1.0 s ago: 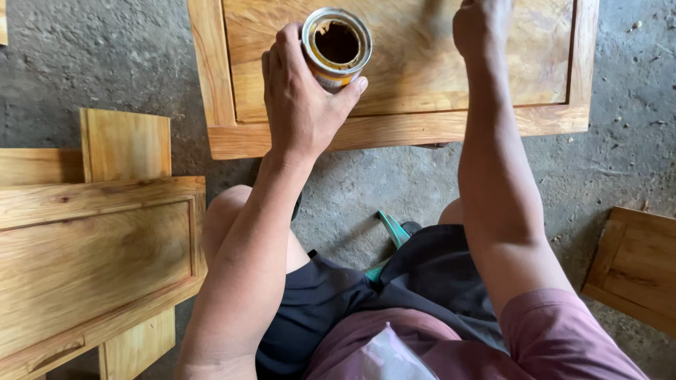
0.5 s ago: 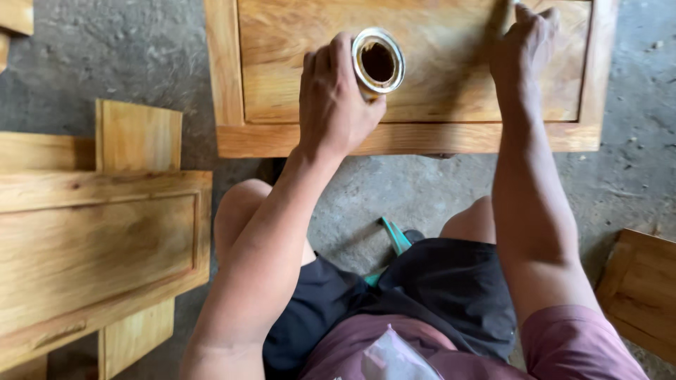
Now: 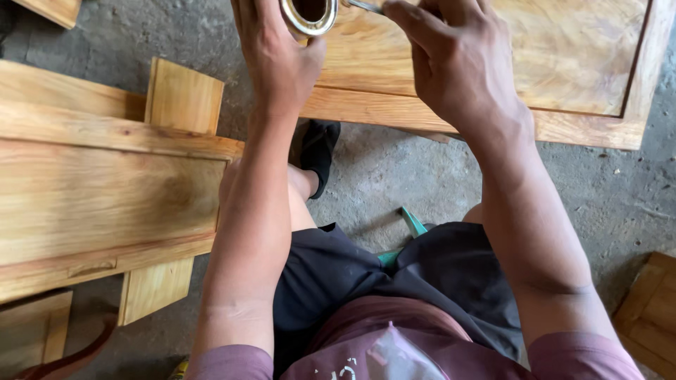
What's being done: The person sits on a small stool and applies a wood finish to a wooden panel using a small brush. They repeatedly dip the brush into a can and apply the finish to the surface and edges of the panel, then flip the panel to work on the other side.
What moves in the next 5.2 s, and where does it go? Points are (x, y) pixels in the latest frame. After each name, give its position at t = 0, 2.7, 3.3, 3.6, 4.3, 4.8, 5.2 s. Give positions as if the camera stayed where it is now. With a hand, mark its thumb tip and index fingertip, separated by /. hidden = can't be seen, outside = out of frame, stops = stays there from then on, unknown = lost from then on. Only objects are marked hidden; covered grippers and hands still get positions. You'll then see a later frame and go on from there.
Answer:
small open tin can of wood finish: (308, 14) (386, 119) (447, 273) (467, 271) (565, 276) (603, 177) (588, 152)
thin metal blade applicator: (367, 6) (501, 177) (442, 226) (448, 224) (567, 199) (643, 184) (663, 185)
left hand: (315, 23)/outside (414, 90)/(393, 80) (422, 253)/(414, 213) (418, 245)/(413, 210) (432, 203)/(412, 168) (521, 163)/(527, 116) (513, 152)/(517, 104)
right hand: (434, 28)/(405, 14) (521, 180)/(517, 171) (421, 244)/(430, 210) (444, 233)/(448, 210) (572, 247)/(555, 225) (618, 184)/(630, 167) (617, 187)/(626, 169)

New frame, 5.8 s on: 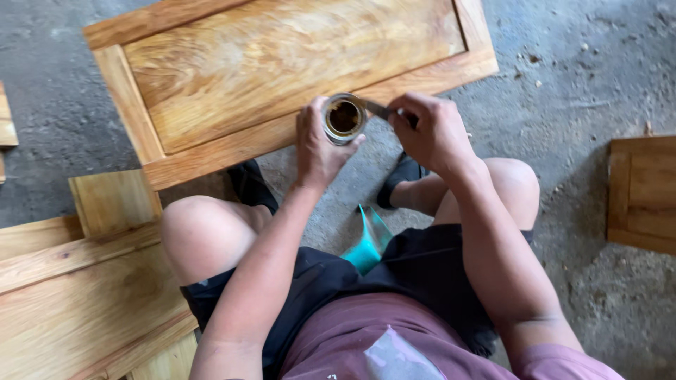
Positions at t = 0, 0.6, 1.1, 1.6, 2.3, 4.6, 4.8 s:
small open tin can of wood finish: (342, 118) outside outside outside stops
thin metal blade applicator: (381, 110) outside hidden hidden outside stops
wooden door panel with swirling grain: (294, 72) (294, 72) (294, 72) (294, 72) (316, 63) (361, 120) (358, 121)
left hand: (360, 138)/(322, 97) outside unknown
right hand: (391, 121)/(391, 112) outside unknown

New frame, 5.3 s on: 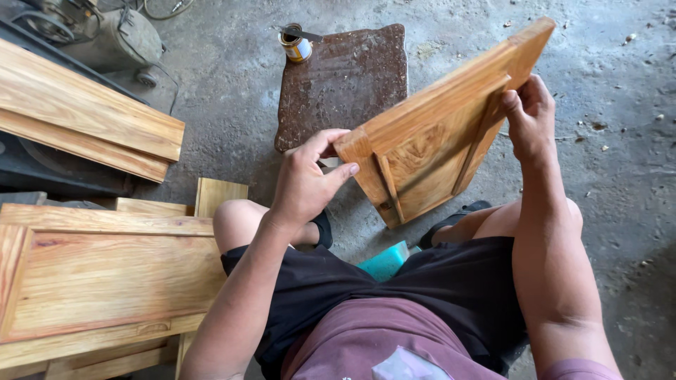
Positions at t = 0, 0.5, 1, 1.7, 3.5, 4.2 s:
wooden door panel with swirling grain: (438, 137) (441, 147) (410, 123) (467, 42) outside hidden
left hand: (356, 167)/(348, 136) (383, 172)/(362, 142) (444, 61)/(413, 68) (270, 34)/(273, 19) outside (367, 211)/(382, 192)
right hand: (506, 94)/(503, 83) (516, 98)/(502, 88) (538, 77)/(530, 71) (654, 117)/(615, 83) outside (392, 214)/(378, 178)

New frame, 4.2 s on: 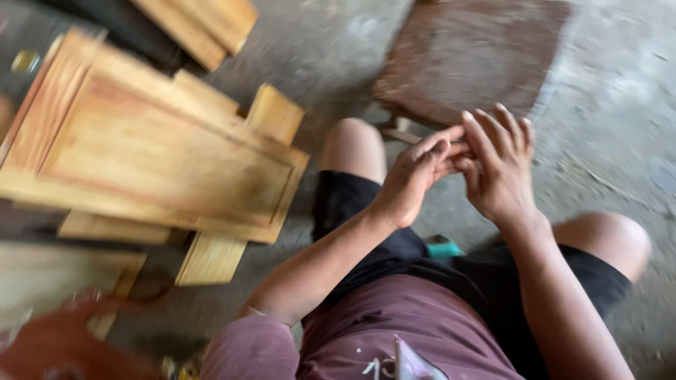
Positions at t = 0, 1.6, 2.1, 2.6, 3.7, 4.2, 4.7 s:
small open tin can of wood finish: outside outside outside hidden hidden outside (424, 100)
thin metal blade applicator: outside outside outside hidden hidden outside (480, 101)
wooden door panel with reddish molding: (158, 142) (180, 141) outside outside (474, 69) (444, 56) (444, 56)
left hand: (439, 143)/(460, 131) (139, 123)/(75, 106) outside outside unknown
right hand: (459, 159)/(467, 113) (318, 132)/(302, 107) (401, 51)/(415, 50) outside/(665, 51) (653, 7)/outside outside (471, 148)/(476, 138)

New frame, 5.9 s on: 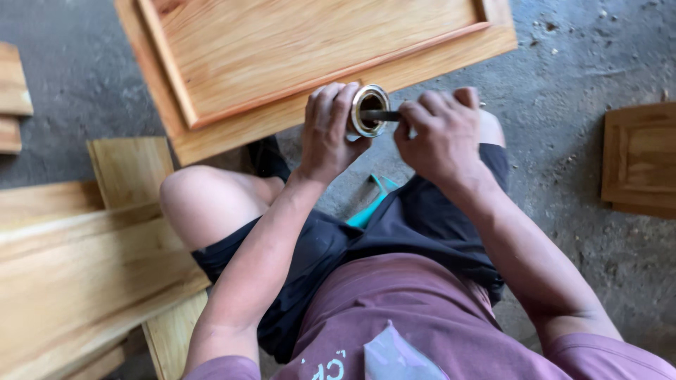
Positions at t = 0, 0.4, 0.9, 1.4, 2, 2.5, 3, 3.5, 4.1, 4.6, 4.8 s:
small open tin can of wood finish: (367, 112) (433, 20) (424, 11) (423, 12) (424, 13) (423, 13) (426, 9) (424, 13) (426, 12) (433, 8) (433, 9)
thin metal blade applicator: (384, 115) (524, 104) (504, 88) (519, 75) (515, 72) (521, 70) (536, 66) (527, 71) (535, 38) (514, 3) (519, 37)
left hand: (371, 128)/(353, 80) (454, 47)/outside (460, 32)/outside (460, 30)/outside (462, 29)/outside (462, 30)/outside (463, 29)/outside (461, 32)/outside (460, 33)/outside (465, 27)/outside (461, 28)/outside
right hand: (408, 120)/(406, 117) (527, 126)/(530, 108) (495, 105)/(514, 84) (522, 97)/(527, 82) (519, 95)/(520, 80) (521, 92)/(518, 84) (536, 90)/(541, 73) (536, 89)/(536, 76) (545, 63)/(541, 50) (539, 21)/(531, 15) (534, 47)/(525, 47)

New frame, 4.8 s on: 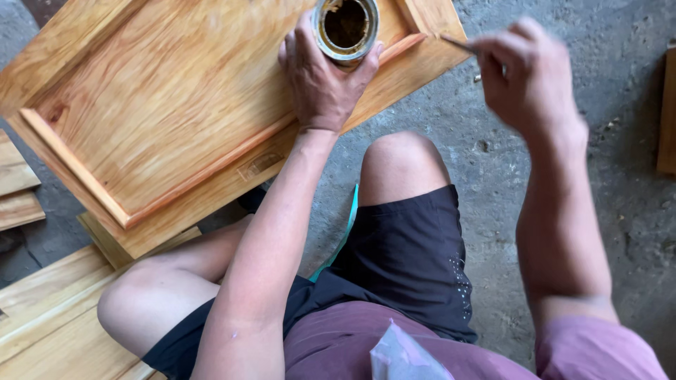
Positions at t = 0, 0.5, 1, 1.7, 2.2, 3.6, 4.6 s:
small open tin can of wood finish: (345, 28) (359, 31) (358, 33) (286, 58) (219, 120) (209, 117) (210, 122)
thin metal blade applicator: (461, 44) (435, 96) (432, 95) (444, 88) (380, 113) (374, 125) (331, 142)
left hand: (381, 49)/(315, 10) (383, 52)/(324, 10) (382, 46)/(323, 6) (321, 74)/(259, 42) (255, 127)/(187, 120) (243, 122)/(180, 117) (239, 121)/(175, 117)
right hand: (484, 52)/(473, 53) (448, 117)/(444, 97) (451, 114)/(441, 100) (457, 105)/(447, 93) (400, 126)/(384, 118) (384, 140)/(375, 122) (345, 155)/(329, 145)

